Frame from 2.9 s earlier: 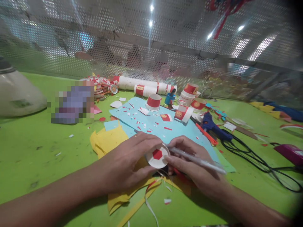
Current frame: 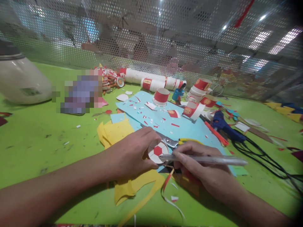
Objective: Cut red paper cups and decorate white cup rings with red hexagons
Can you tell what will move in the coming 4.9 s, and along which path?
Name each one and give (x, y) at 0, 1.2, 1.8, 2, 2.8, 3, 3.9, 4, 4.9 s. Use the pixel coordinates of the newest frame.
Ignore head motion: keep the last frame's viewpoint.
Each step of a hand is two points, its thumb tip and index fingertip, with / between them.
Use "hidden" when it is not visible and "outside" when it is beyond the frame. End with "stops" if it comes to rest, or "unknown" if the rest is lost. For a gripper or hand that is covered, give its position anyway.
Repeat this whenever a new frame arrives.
silver pen: (203, 160) (203, 161) (203, 160) (203, 161) (203, 161) (203, 161) (203, 162) (202, 162) (223, 142)
left hand: (158, 162)/(161, 149) (157, 161)/(161, 150) (158, 161)/(163, 150) (157, 161)/(162, 150) (158, 162)/(162, 150) (159, 162)/(163, 149) (162, 161)/(166, 148) (163, 161)/(167, 149) (159, 159)/(169, 142)
right hand: (176, 156)/(175, 162) (175, 156)/(175, 165) (175, 155)/(174, 163) (174, 156)/(175, 165) (175, 157)/(175, 167) (176, 158)/(176, 167) (176, 160)/(175, 168) (176, 159)/(176, 168) (201, 130)/(195, 124)

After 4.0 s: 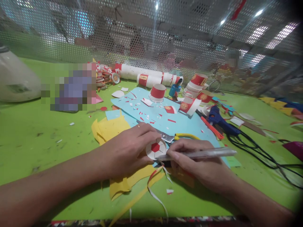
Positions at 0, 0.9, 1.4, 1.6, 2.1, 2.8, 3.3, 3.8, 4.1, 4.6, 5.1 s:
white cup base with red hexagon: (156, 148) (152, 143) (150, 138) (151, 137) (149, 138) (148, 137) (149, 128) (140, 108) (140, 113) (142, 114) (137, 104)
silver pen: (196, 155) (217, 135) (210, 123) (209, 122) (205, 120) (203, 118) (204, 116) (210, 116) (195, 126) (189, 121) (184, 118)
left hand: (158, 155)/(162, 144) (154, 154)/(164, 137) (153, 157)/(159, 135) (153, 158)/(157, 134) (150, 162)/(152, 139) (153, 164)/(154, 139) (154, 150)/(154, 131) (149, 127)/(142, 106) (147, 129)/(142, 113) (146, 130)/(143, 113) (141, 119)/(135, 102)
right hand: (171, 154)/(171, 162) (195, 124)/(190, 118) (199, 120)/(192, 114) (198, 118)/(193, 113) (194, 116)/(194, 111) (193, 115)/(194, 108) (196, 112)/(199, 106) (203, 110)/(208, 102) (188, 118)/(188, 111) (181, 114)/(180, 108) (188, 109)/(188, 103)

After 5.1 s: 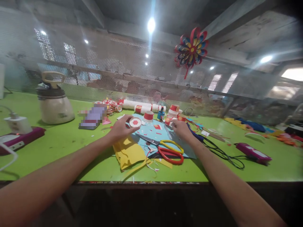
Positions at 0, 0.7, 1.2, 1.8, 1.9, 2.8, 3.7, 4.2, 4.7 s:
white cup base with red hexagon: (135, 123) (144, 123) (143, 131) (143, 131) (143, 131) (141, 138) (141, 143) stops
left hand: (139, 127)/(135, 119) (148, 128)/(145, 119) (144, 137)/(146, 126) (144, 137)/(146, 126) (143, 137)/(145, 126) (141, 145)/(144, 136) (113, 102)/(115, 104) (117, 116)/(115, 116) unknown
right hand: (168, 125)/(168, 122) (157, 134)/(156, 130) (156, 135)/(156, 131) (157, 129)/(157, 126) (157, 129)/(156, 126) (157, 124)/(156, 125) (160, 122)/(159, 121) (160, 125)/(159, 122) (159, 125)/(159, 123)

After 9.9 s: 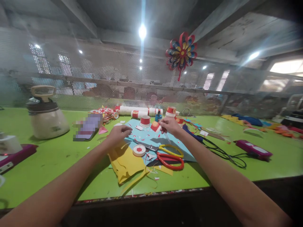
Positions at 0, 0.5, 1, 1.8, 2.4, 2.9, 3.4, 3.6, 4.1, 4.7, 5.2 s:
red and white paper cup piece: (156, 127) (147, 137) (142, 129) (134, 124) (136, 127) (135, 127) (137, 127) (138, 128) (139, 127) hidden hidden
scissors with red and yellow handles: (163, 154) (163, 154) (163, 154) (163, 154) (163, 154) (163, 154) (163, 154) (163, 154) (163, 154) (163, 153) (166, 148)
left hand: (133, 131)/(134, 132) (152, 133)/(148, 136) (145, 128)/(140, 129) (134, 124)/(132, 123) (138, 126)/(135, 126) (138, 126)/(135, 125) (139, 129)/(137, 125) (142, 129)/(138, 127) (140, 127)/(137, 129) unknown
right hand: (156, 125)/(156, 123) (148, 131)/(148, 133) (156, 123)/(155, 123) (176, 146)/(175, 143) (183, 145)/(183, 141) (187, 139)/(187, 136) (185, 136)/(184, 132) (183, 135)/(184, 132) (183, 132)/(183, 129) (169, 159)/(159, 146) (167, 150)/(161, 144)

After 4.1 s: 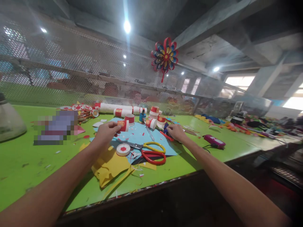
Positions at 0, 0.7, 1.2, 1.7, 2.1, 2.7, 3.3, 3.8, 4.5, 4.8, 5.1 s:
red and white paper cup piece: (123, 125) hidden hidden (115, 115) (117, 116) (118, 116) (120, 117) (120, 117) (120, 118) (122, 119) (123, 118)
scissors with red and yellow handles: (147, 151) (147, 150) (150, 145) (151, 136) (145, 138) stops
right hand: (164, 129)/(165, 126) (153, 155)/(143, 144) (151, 147)/(146, 142) (144, 138)/(145, 136) (137, 138)/(140, 139) (140, 136)/(139, 140) (140, 137)/(137, 140) (140, 137)/(138, 143) stops

